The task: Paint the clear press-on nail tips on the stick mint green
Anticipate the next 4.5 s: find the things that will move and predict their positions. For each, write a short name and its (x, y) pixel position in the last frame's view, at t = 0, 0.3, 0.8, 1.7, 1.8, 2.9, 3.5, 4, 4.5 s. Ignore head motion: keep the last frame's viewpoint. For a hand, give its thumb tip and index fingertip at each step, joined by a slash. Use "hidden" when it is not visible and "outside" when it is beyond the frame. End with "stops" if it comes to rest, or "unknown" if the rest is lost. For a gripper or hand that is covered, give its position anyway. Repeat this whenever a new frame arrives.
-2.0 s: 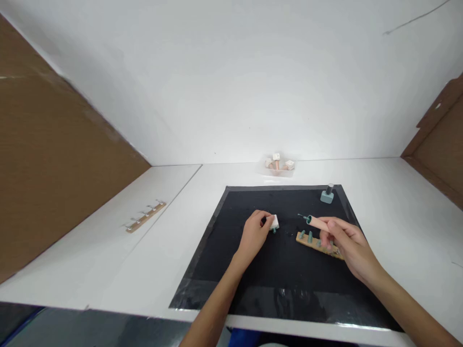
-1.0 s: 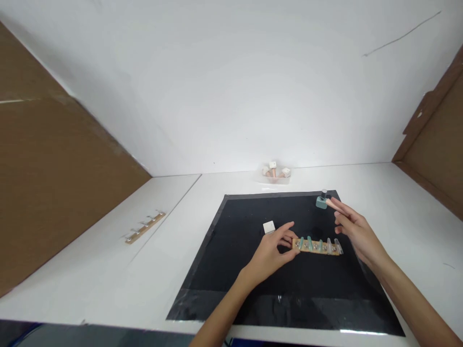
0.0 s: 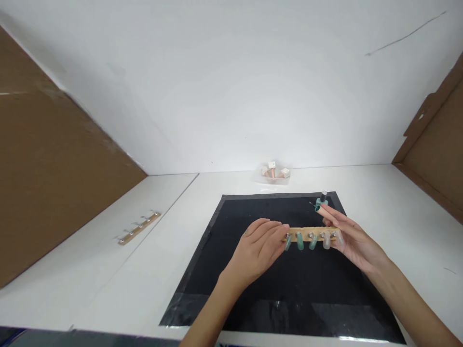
wooden stick with press-on nail tips: (313, 236) (312, 236) (307, 237) (287, 242) (288, 244) (295, 252) (293, 250) (291, 247) (288, 246)
nail polish brush with pink handle: (324, 212) (325, 214) (323, 215) (328, 221) (332, 223) (331, 232) stops
left hand: (282, 239)/(294, 228) (279, 242)/(294, 235) (310, 253)/(303, 221) (305, 239)/(294, 243) (307, 242)/(295, 245) (314, 256)/(303, 254) (312, 251)/(301, 252) (310, 248)/(299, 248) (305, 245)/(296, 247)
right hand: (329, 218)/(322, 206) (328, 218)/(321, 207) (326, 218)/(320, 208) (332, 215)/(328, 217) (335, 220)/(332, 222) (325, 223)/(333, 237) (334, 224)/(328, 227) (332, 227)/(328, 227) (331, 230)/(329, 231)

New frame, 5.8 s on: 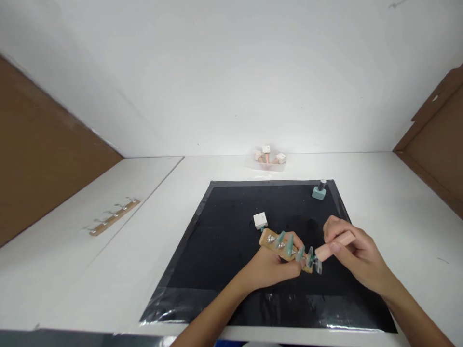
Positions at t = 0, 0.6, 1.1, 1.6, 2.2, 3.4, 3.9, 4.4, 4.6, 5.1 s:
nail polish brush with pink handle: (333, 247) (338, 237) (338, 244) (340, 249) (338, 250) (340, 245) (338, 244) (338, 243) (335, 255) (334, 248)
left hand: (301, 267)/(299, 259) (299, 271)/(299, 261) (299, 274)/(298, 264) (312, 270)/(300, 260) (307, 265)/(298, 258) (310, 273)/(298, 263) (301, 278)/(304, 269) stops
right hand: (330, 238)/(329, 247) (334, 230)/(335, 240) (331, 237)/(333, 247) (343, 244)/(334, 248) (335, 246)/(330, 249) (339, 237)/(335, 245) (330, 234)/(334, 248) (330, 237)/(335, 249) (327, 245)/(333, 257) (323, 240)/(330, 254)

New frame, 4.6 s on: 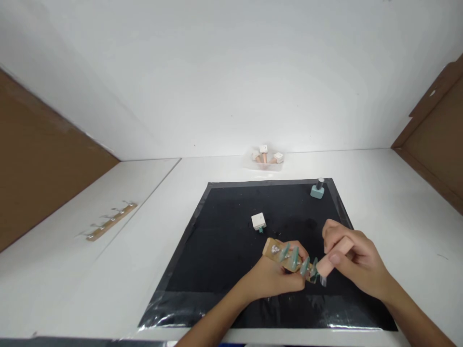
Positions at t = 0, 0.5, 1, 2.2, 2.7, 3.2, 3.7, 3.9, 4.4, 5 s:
wooden stick with press-on nail tips: (292, 259) (292, 260) (287, 254) (283, 249) (283, 249) (284, 249) (287, 254) (288, 255) (293, 260) (295, 263)
nail polish brush with pink handle: (333, 257) (332, 249) (328, 246) (331, 254) (334, 257) (343, 245) (332, 249) (336, 242) (332, 246) (330, 246)
left hand: (301, 280)/(301, 272) (300, 280)/(302, 272) (299, 272)/(299, 262) (300, 265)/(294, 255) (299, 265)/(294, 254) (297, 267)/(295, 256) (297, 273)/(298, 263) (298, 274)/(299, 265) (300, 280)/(302, 267) (303, 280)/(302, 268)
right hand: (325, 247)/(331, 259) (321, 241)/(329, 255) (324, 242)/(323, 249) (324, 256)/(330, 271) (326, 257)/(325, 263) (335, 245)/(329, 250) (328, 247)/(322, 261) (333, 239)/(327, 253) (324, 241)/(327, 260) (321, 240)/(328, 260)

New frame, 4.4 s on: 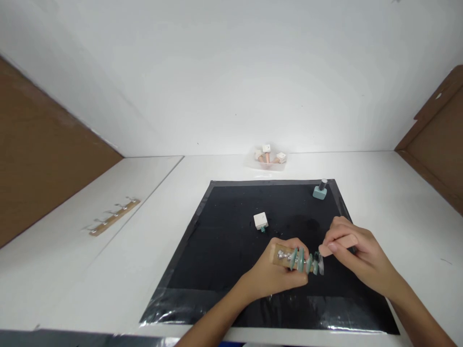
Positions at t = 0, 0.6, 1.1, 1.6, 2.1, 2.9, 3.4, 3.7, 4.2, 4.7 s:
wooden stick with press-on nail tips: (296, 259) (298, 262) (296, 259) (281, 235) (286, 241) (287, 244) stops
nail polish brush with pink handle: (336, 246) (334, 246) (333, 249) (334, 232) (329, 227) (333, 237) (334, 231) (332, 238) (333, 239) (335, 242)
left hand: (303, 279)/(305, 267) (306, 280)/(305, 268) (305, 278)/(305, 266) (303, 240)/(291, 239) (308, 245)/(296, 243) (310, 251)/(297, 250) stops
right hand: (329, 241)/(331, 260) (325, 240)/(332, 260) (323, 247)/(329, 266) (331, 231)/(323, 230) (326, 228)/(323, 235) (328, 238)/(323, 247) (327, 230)/(327, 241) (328, 241)/(323, 244) (326, 240)/(322, 243) (329, 245)/(321, 246)

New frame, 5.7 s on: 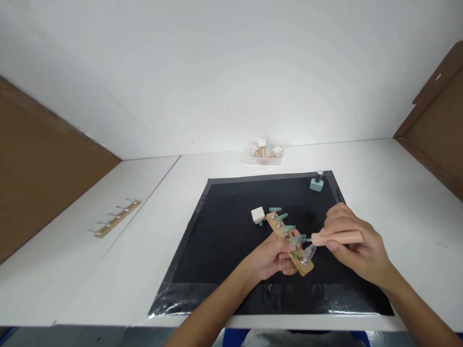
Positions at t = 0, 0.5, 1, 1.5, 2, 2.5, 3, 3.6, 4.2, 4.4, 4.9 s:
nail polish brush with pink handle: (334, 238) (330, 241) (323, 240) (331, 242) (334, 240) (334, 243) (337, 237) (330, 243) (329, 245) (334, 238) (328, 243)
left hand: (299, 249)/(295, 245) (299, 250)/(295, 244) (297, 250)/(294, 244) (297, 249)/(293, 245) (300, 252)/(294, 249) (305, 260)/(298, 256) (302, 260)/(295, 256) (308, 261)/(299, 259) (309, 260)/(300, 259) (309, 260)/(299, 258) (311, 268)/(300, 257)
right hand: (321, 240)/(317, 241) (316, 243)/(310, 245) (319, 245)/(310, 240) (319, 240)/(316, 250) (323, 239)/(319, 250) (325, 246)/(318, 251) (333, 238)/(327, 247) (323, 244)/(322, 255) (323, 244)/(324, 259) (326, 236)/(328, 253) (322, 242)/(325, 256)

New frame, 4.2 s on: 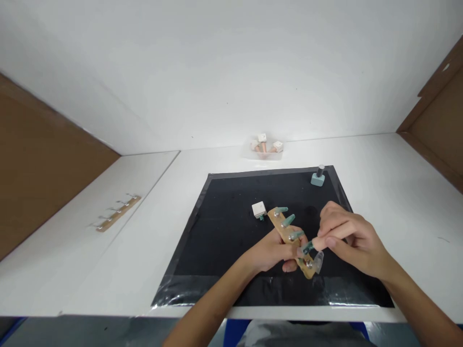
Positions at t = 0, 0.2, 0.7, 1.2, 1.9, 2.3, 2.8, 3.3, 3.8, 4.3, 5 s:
nail polish brush with pink handle: (331, 237) (337, 230) (330, 235) (332, 223) (331, 224) (336, 225) (333, 235) (342, 228) (333, 234) (334, 229) (341, 221)
left hand: (310, 252)/(301, 252) (311, 252)/(300, 250) (312, 260)/(301, 249) (304, 259)/(302, 250) (306, 263)/(302, 252) (310, 255)/(299, 253) (302, 247)/(296, 243) (300, 244)/(297, 240) (300, 244)/(296, 240) (301, 245)/(294, 243) (304, 248)/(296, 245)
right hand: (326, 235)/(326, 250) (328, 228)/(330, 245) (324, 234)/(327, 248) (323, 220)/(331, 240) (319, 218)/(330, 239) (330, 224)/(328, 240) (324, 237)/(320, 244) (328, 229)/(322, 239) (323, 236)/(318, 239) (322, 228)/(317, 239) (334, 222)/(328, 232)

